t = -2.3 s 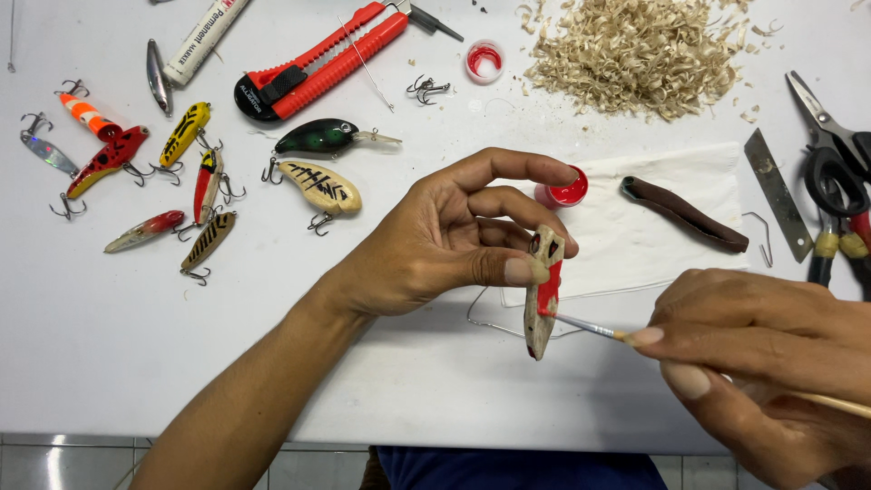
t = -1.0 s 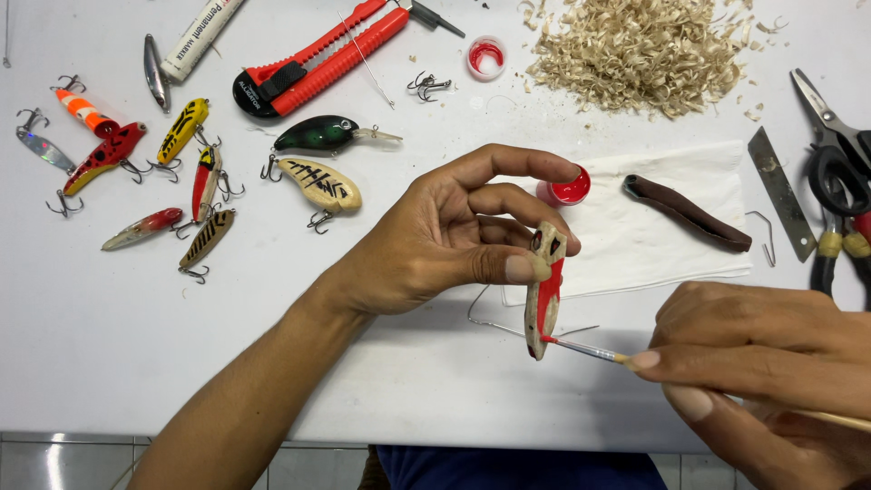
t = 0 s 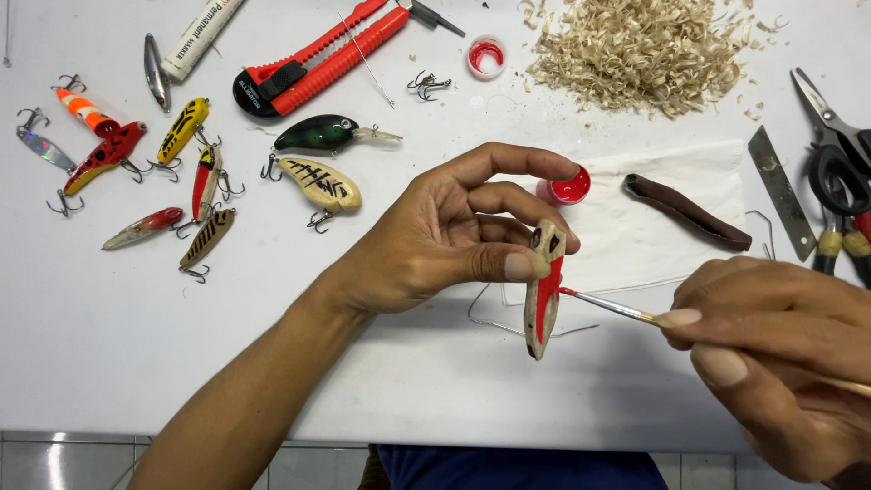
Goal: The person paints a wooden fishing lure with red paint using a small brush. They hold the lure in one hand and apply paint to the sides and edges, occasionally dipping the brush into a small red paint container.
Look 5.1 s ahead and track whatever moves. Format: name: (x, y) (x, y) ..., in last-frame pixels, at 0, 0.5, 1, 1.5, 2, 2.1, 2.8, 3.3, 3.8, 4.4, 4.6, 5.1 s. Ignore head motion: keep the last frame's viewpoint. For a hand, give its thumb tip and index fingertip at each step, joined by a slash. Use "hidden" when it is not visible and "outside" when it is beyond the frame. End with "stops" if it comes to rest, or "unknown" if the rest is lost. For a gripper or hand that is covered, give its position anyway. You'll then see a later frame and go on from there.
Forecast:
wooden fishing lure with red side: (543, 290) (543, 290) (542, 290) (542, 291) (542, 291) (542, 290) (534, 280) (464, 225) (458, 215) (469, 228) (469, 244) (466, 294)
small wooden-handled paintbrush: (714, 340) (707, 372) (706, 381) (706, 380) (706, 393) (706, 389) (717, 389) (775, 255) (791, 254) (789, 262) (787, 261) (778, 256)
left hand: (538, 270)/(571, 178) (540, 269)/(572, 178) (537, 268)/(571, 176) (537, 270)/(572, 177) (537, 270)/(572, 177) (538, 268)/(571, 175) (524, 256)/(560, 163) (476, 185)/(484, 126) (474, 174)/(470, 117) (490, 197)/(490, 126) (493, 216)/(501, 140) (503, 266)/(533, 196)
right hand: (714, 346)/(676, 316) (675, 372)/(641, 350) (672, 380)/(636, 359) (676, 380)/(643, 360) (665, 394)/(635, 375) (671, 387)/(638, 371) (726, 402)/(675, 372) (786, 268)/(758, 232) (735, 226)/(714, 211) (703, 226)/(696, 214) stops

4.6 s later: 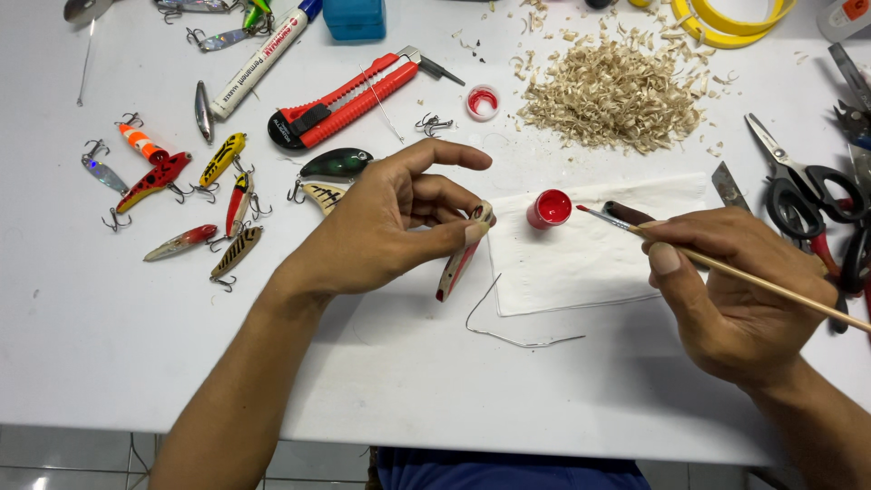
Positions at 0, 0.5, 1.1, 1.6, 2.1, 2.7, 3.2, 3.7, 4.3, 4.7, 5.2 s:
wooden fishing lure with red side: (463, 255) (460, 296) (472, 275) (457, 231) (448, 152) (416, 175) (409, 262) (461, 275) (473, 275) (479, 278) (506, 298)
small wooden-handled paintbrush: (728, 269) (721, 266) (714, 235) (713, 244) (697, 230) (694, 236) (704, 253) (703, 249) (693, 242) (701, 240) (681, 367)
left hand: (482, 230)/(490, 169) (489, 270)/(517, 216) (495, 249)/(511, 196) (475, 200)/(461, 145) (398, 125)/(385, 130) (391, 138)/(386, 74) (417, 240)/(449, 145) (479, 250)/(502, 180) (489, 251)/(511, 186) (491, 253)/(516, 186) (503, 274)/(542, 201)
right hand: (660, 240)/(653, 233) (658, 240)/(652, 236) (626, 207)/(617, 211) (663, 219)/(654, 212) (681, 220)/(667, 209) (676, 222)/(662, 216) (646, 232)/(644, 223) (635, 225)/(632, 227) (612, 223)/(603, 217) (646, 220)/(639, 223) (643, 356)/(627, 335)

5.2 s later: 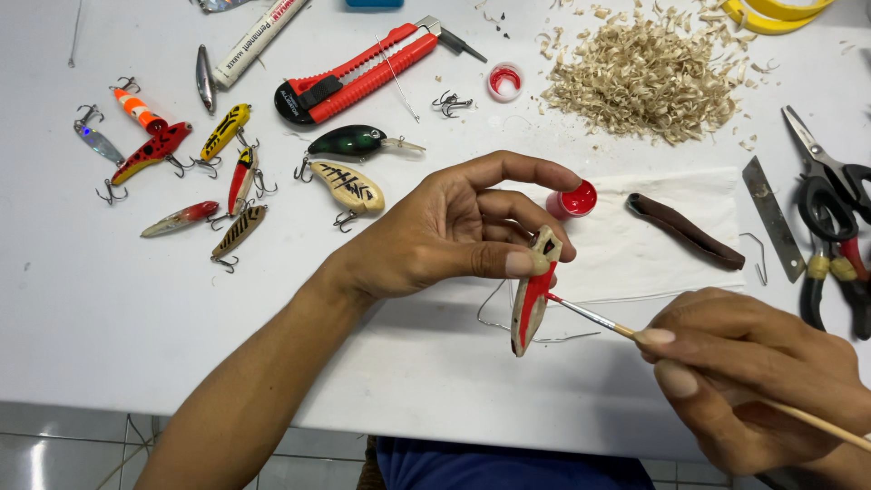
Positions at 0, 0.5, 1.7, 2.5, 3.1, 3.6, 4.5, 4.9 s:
small wooden-handled paintbrush: (714, 372) (696, 392) (694, 390) (699, 373) (694, 380) (696, 373) (696, 383) (692, 389)
right hand: (672, 358)/(655, 335) (638, 381)/(619, 350) (639, 382)/(622, 352) (661, 359)/(636, 339) (658, 370)/(629, 348) (661, 367)/(637, 344) (652, 374)/(623, 349) (640, 380)/(623, 356)

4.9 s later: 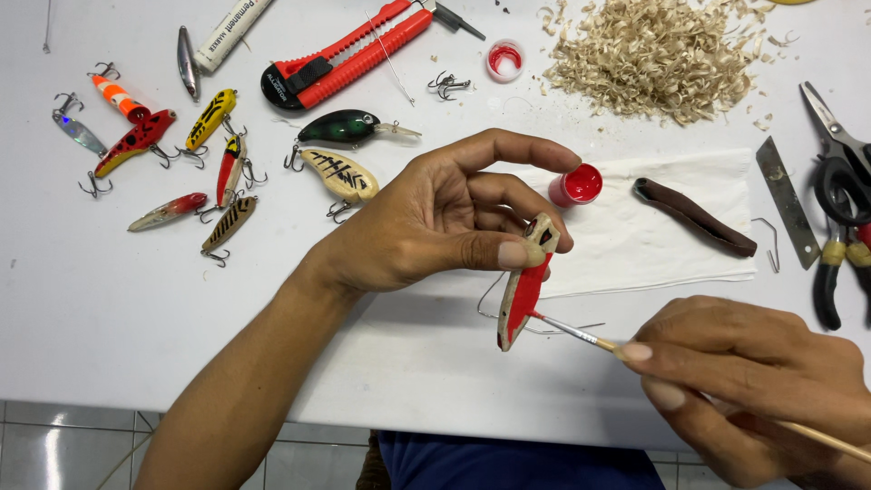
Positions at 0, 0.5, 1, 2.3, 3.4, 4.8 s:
wooden fishing lure with red side: (525, 283) (525, 282) (526, 280) (523, 280) (524, 278) (515, 238)
small wooden-handled paintbrush: (705, 385) (701, 391) (701, 392) (697, 408) (692, 417) (736, 245)
left hand: (532, 258)/(575, 172) (530, 259)/(572, 169) (532, 256)/(572, 164) (529, 250)/(569, 159) (530, 252)/(570, 161) (515, 206)/(536, 119)
right hand: (649, 375)/(631, 350) (650, 385)/(627, 357) (643, 375)/(626, 348) (634, 400)/(617, 375) (625, 402)/(608, 381) (723, 235)/(692, 226)

